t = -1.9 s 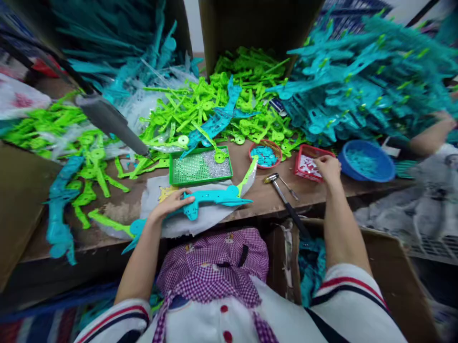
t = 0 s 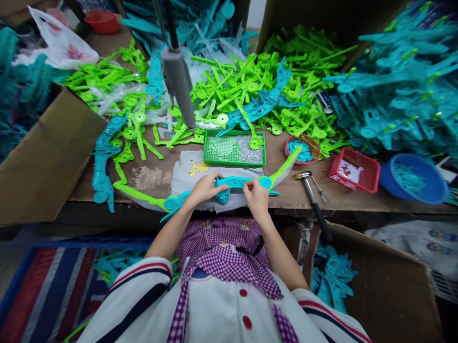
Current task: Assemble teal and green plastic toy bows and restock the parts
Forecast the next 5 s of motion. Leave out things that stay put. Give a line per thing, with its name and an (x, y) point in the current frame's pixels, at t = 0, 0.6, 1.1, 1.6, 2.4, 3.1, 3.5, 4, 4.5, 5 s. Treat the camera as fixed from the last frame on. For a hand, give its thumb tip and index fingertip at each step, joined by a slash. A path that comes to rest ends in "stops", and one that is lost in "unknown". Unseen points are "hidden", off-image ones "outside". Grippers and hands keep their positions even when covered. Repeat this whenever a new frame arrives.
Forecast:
teal and green toy bow: (223, 186) (220, 197) (221, 199) (227, 191) (230, 188) (228, 186) (222, 178) (219, 179) (210, 184) (201, 194)
small hammer with black handle: (315, 205) (311, 202) (309, 201) (302, 204) (291, 209) (294, 211) (309, 215) (315, 200) (294, 188) (300, 189)
left hand: (228, 187)/(223, 180) (224, 198)/(227, 194) (207, 206)/(231, 198) (222, 206)/(238, 191) (225, 205)/(243, 191) (224, 202)/(241, 189) (215, 188)/(232, 180) (212, 186)/(229, 179) (202, 192)/(217, 187) (203, 199)/(210, 196)
right hand: (246, 185)/(246, 188) (310, 179)/(307, 178) (299, 196)/(304, 196) unknown

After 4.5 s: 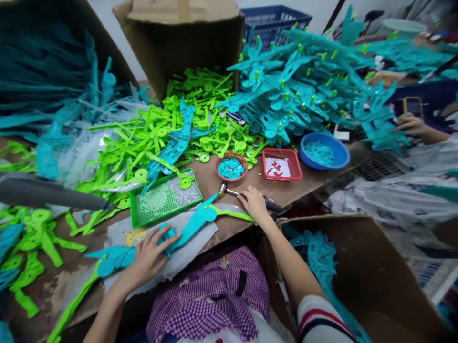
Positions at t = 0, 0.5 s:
teal and green toy bow: (168, 238) (162, 255)
left hand: (162, 253)/(178, 237) (165, 260)/(174, 250)
right hand: (238, 195)/(239, 196) (253, 200)/(248, 196)

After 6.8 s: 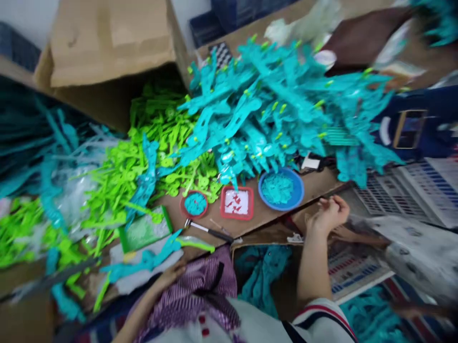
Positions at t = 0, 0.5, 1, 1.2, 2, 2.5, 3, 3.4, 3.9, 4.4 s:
teal and green toy bow: (147, 260) (147, 260) (147, 260) (147, 260) (147, 260) (147, 260) (167, 239) (172, 234) (144, 265) (154, 253)
left hand: (186, 268)/(181, 264) (154, 276)/(156, 274) (144, 277)/(145, 276) (144, 275)/(145, 273) (146, 260)/(141, 257) (146, 258)/(142, 255) (149, 287)/(151, 279) (124, 248)/(126, 246) (66, 313)/(82, 294) (76, 305)/(96, 282)
right hand: (329, 201)/(334, 200) (190, 271)/(186, 266) (201, 264)/(193, 257) (203, 262)/(193, 256) (151, 275)/(149, 271) (157, 273)/(160, 267) (201, 236)/(204, 226) (208, 218)/(215, 207) (198, 239)/(206, 228) (189, 265)/(183, 263)

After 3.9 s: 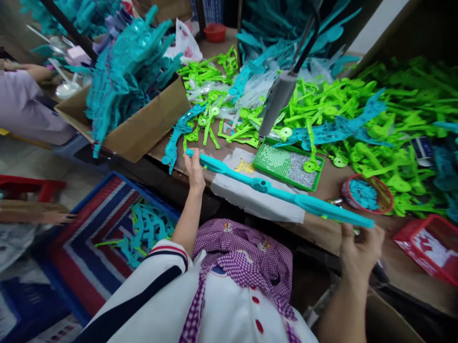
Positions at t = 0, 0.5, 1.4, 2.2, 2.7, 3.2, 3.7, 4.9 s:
teal and green toy bow: (262, 186) (267, 186) (268, 184) (269, 188) (257, 195) (254, 195) (252, 195) (246, 188)
left hand: (191, 148)/(195, 151) (198, 151)/(206, 154) (204, 149)/(212, 149) (200, 152)/(207, 154) (202, 169)/(200, 167) (249, 189)/(252, 186) (235, 189)/(240, 180) (232, 190)/(243, 179)
right hand: (346, 227)/(350, 225) (380, 247)/(395, 238) (217, 162)/(217, 160) (219, 167)/(219, 163) (223, 195)/(217, 190) (328, 240)/(326, 235) (326, 242)/(330, 242) (342, 260)/(334, 255)

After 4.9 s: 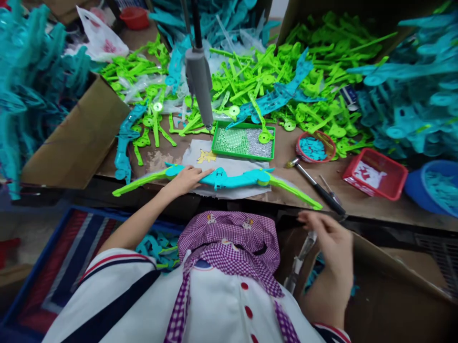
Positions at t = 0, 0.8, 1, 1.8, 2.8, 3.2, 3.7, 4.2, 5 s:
teal and green toy bow: (218, 178) (232, 186) (235, 183) (242, 181) (255, 174) (257, 172) (262, 171) (261, 173) (243, 176)
small hammer with black handle: (316, 187) (310, 199) (299, 206) (318, 205) (324, 197) (235, 186) (232, 179) (216, 175) (290, 148)
left hand: (205, 184)/(213, 171) (221, 198)/(232, 186) (229, 196)/(239, 184) (235, 194)/(245, 181) (247, 179)/(258, 169) (187, 182)/(178, 173) (187, 178)/(185, 175) (188, 178)/(186, 175) (147, 182)/(147, 194)
right hand: (308, 211)/(304, 209) (305, 187)/(300, 190) (292, 193)/(287, 199) (306, 193)/(300, 198) (334, 182)/(316, 188) (233, 175)/(235, 186) (228, 172)/(237, 177) (207, 169)/(217, 170) (291, 144)/(291, 140)

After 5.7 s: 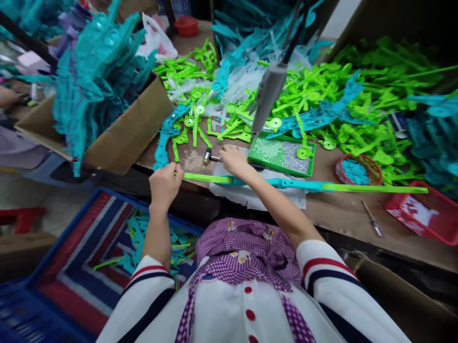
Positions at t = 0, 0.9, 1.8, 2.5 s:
teal and green toy bow: (285, 184) (273, 180) (270, 183) (261, 176)
small hammer with black handle: (233, 162) (247, 165) stops
left hand: (178, 167)/(177, 177) (197, 176)/(186, 171) (266, 188)/(269, 176) (260, 167)/(254, 174)
right hand: (220, 160)/(219, 159) (247, 187)/(245, 173) (338, 191)/(338, 182) (329, 191)/(333, 174)

